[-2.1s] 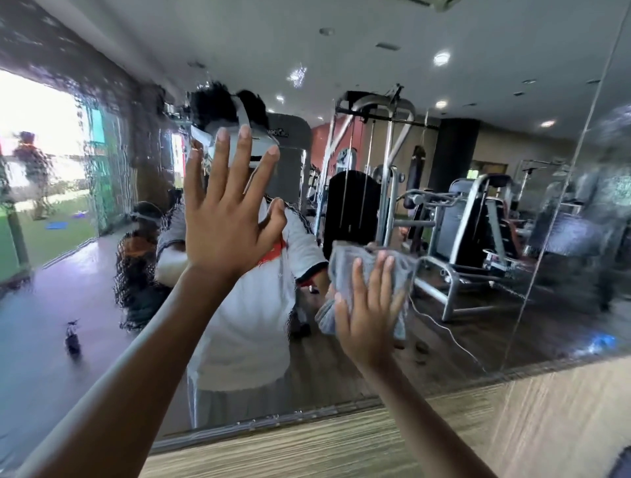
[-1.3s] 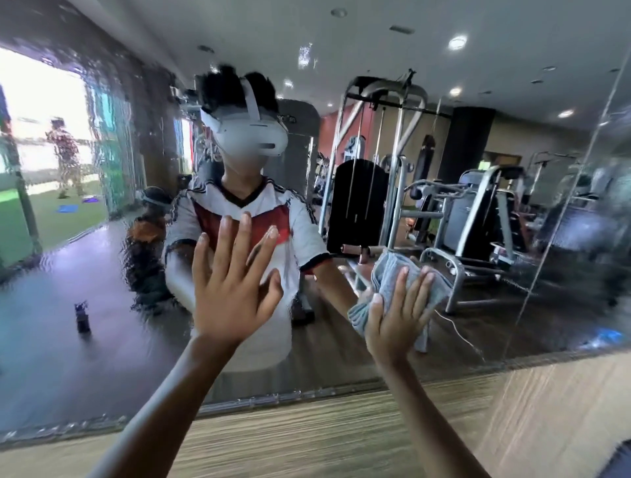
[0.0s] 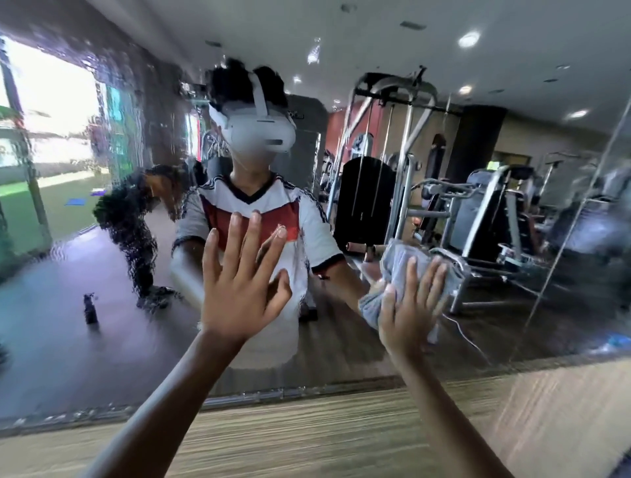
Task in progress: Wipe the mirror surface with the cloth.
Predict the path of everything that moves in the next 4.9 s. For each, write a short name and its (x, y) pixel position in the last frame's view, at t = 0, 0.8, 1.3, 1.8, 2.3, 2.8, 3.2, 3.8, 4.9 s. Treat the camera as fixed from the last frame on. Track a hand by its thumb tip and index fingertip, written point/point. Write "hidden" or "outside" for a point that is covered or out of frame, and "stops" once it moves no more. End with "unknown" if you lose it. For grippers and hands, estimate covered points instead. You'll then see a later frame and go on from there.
gray cleaning cloth: (410, 283) (387, 254) (400, 203) (408, 171) (418, 113) (428, 70) (404, 19) outside outside
left hand: (281, 267)/(275, 224) (280, 246)/(260, 200) (291, 168)/(274, 108) (279, 136)/(270, 88) (269, 22)/outside (258, 24)/outside (258, 23)/outside outside outside
right hand: (396, 282)/(417, 253) (363, 267)/(356, 228) (377, 208)/(376, 167) (392, 183)/(394, 140) (397, 131)/(402, 78) (409, 92)/(412, 28) (375, 41)/outside outside outside

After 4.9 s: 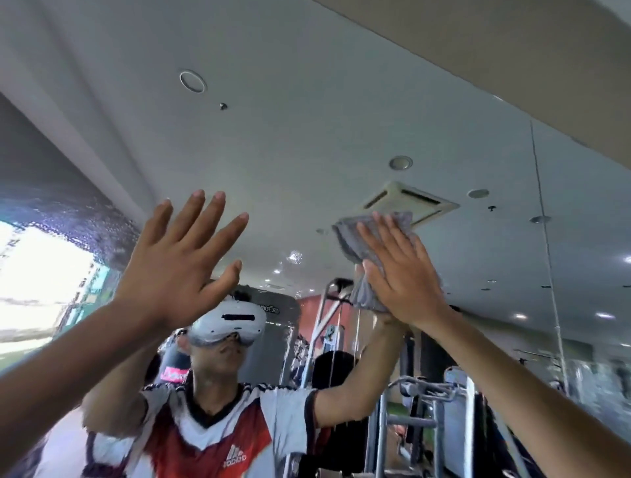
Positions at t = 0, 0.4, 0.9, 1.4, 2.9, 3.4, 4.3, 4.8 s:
gray cleaning cloth: (379, 254) (314, 215) (315, 213) (317, 222) (275, 395) (280, 455) outside outside
left hand: (236, 260)/(238, 214) (233, 265)/(221, 208) (205, 283)/(205, 225) (187, 297)/(188, 236) (160, 356)/(168, 290) (102, 436)/(117, 364) outside/(79, 434) outside
right hand: (367, 256)/(364, 221) (284, 214)/(294, 173) (288, 199)/(309, 168) (289, 209)/(312, 179) (259, 425)/(241, 371) outside/(235, 431) outside outside

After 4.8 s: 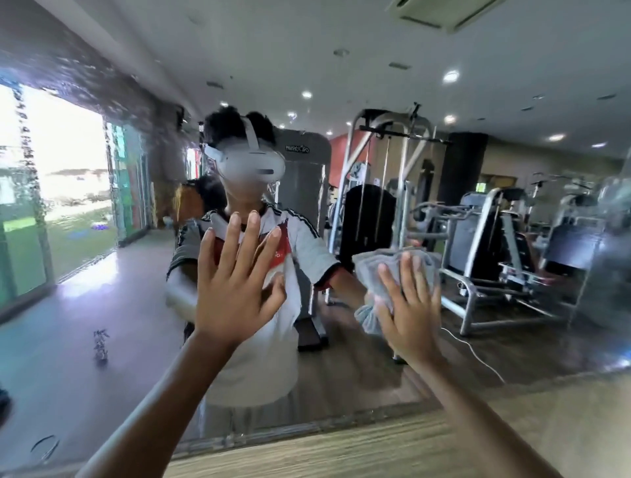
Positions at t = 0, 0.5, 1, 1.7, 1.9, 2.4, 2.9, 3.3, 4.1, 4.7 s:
gray cleaning cloth: (396, 286) (408, 296) (398, 313) (356, 376) (399, 346) (398, 335) (403, 258) (396, 284) (382, 142) (359, 130)
left hand: (274, 269)/(267, 225) (269, 290)/(262, 250) (265, 308)/(259, 271) (264, 310)/(259, 273) (264, 309)/(259, 271) (264, 310)/(258, 272) (265, 310)/(251, 272) (265, 297)/(252, 261) (274, 170)/(262, 130) (274, 80)/(259, 42)
right hand: (378, 292)/(383, 256) (392, 301)/(403, 267) (385, 313)/(404, 287) (336, 385)/(339, 350) (388, 343)/(405, 313) (385, 331)/(405, 306) (392, 248)/(419, 225) (377, 285)/(391, 252) (350, 132)/(371, 90) (339, 140)/(343, 93)

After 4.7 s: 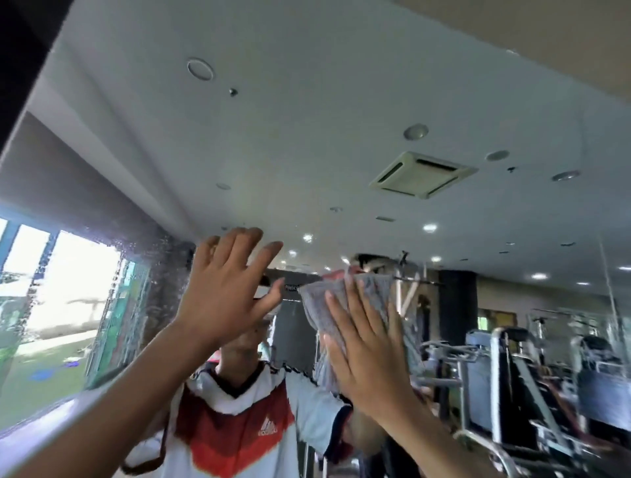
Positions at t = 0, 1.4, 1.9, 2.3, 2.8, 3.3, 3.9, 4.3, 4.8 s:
gray cleaning cloth: (353, 320) (415, 192) (413, 191) (324, 209) (316, 234) (313, 255) (317, 300) (282, 302) (268, 345)
left hand: (276, 278)/(266, 247) (276, 236)/(267, 186) (256, 243)/(240, 190) (238, 242)/(227, 190) (229, 245)/(219, 197) (218, 270)/(206, 220) (210, 285)/(200, 234) (199, 304)/(194, 253) (188, 329)/(185, 276)
right hand: (334, 329)/(337, 286) (396, 174)/(416, 153) (393, 177)/(409, 151) (305, 222)/(301, 184) (296, 245)/(294, 207) (289, 265)/(288, 225) (297, 313)/(291, 271) (257, 319)/(258, 271) (247, 363)/(243, 312)

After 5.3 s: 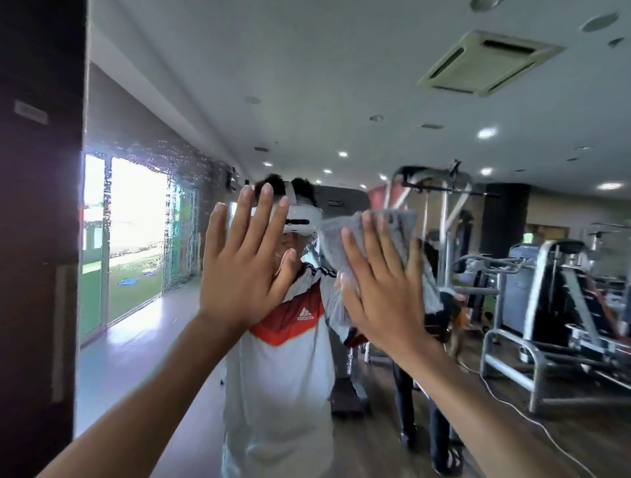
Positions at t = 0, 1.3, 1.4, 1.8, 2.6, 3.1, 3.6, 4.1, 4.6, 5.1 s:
gray cleaning cloth: (376, 266) (371, 343) (364, 388) (368, 392) (402, 412) (397, 433) (375, 430) (346, 415) (346, 408) (359, 364)
left hand: (286, 245)/(276, 196) (267, 335)/(258, 291) (266, 335)/(257, 291) (271, 372)/(261, 327) (269, 374)/(258, 331) (262, 395)/(254, 353) (261, 397)/(253, 355) (263, 398)/(255, 357) (263, 401)/(257, 359) (266, 344)/(259, 305)
right hand: (346, 270)/(352, 223) (339, 347)/(352, 303) (342, 412)/(329, 373) (338, 398)/(346, 355) (375, 408)/(391, 368) (366, 426)/(390, 389) (343, 426)/(362, 386) (317, 416)/(325, 375) (320, 424)/(304, 389) (339, 377)/(328, 339)

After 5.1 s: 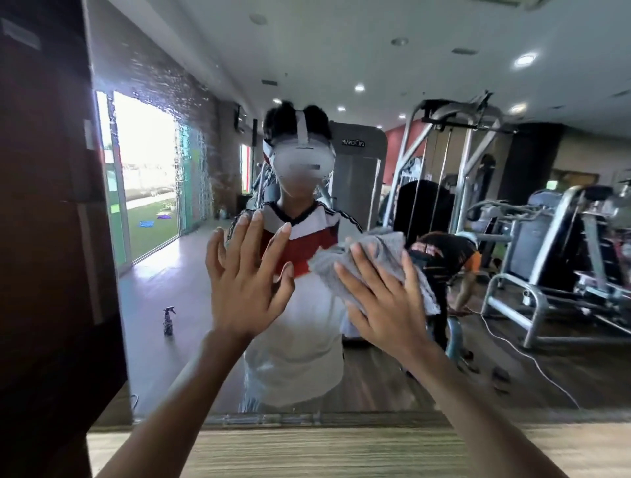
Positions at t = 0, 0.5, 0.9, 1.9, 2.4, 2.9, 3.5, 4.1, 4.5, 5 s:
gray cleaning cloth: (373, 276) (408, 265) (368, 236) (411, 109) (447, 38) outside outside outside outside outside
left hand: (285, 256)/(278, 220) (285, 253)/(276, 218) (288, 193)/(272, 153) (285, 82)/(267, 19) (286, 88)/(270, 31) outside outside outside outside (187, 51)/outside
right hand: (353, 288)/(344, 252) (381, 269)/(386, 231) (343, 252)/(338, 208) (390, 127)/(387, 71) (419, 34)/outside outside outside outside outside outside

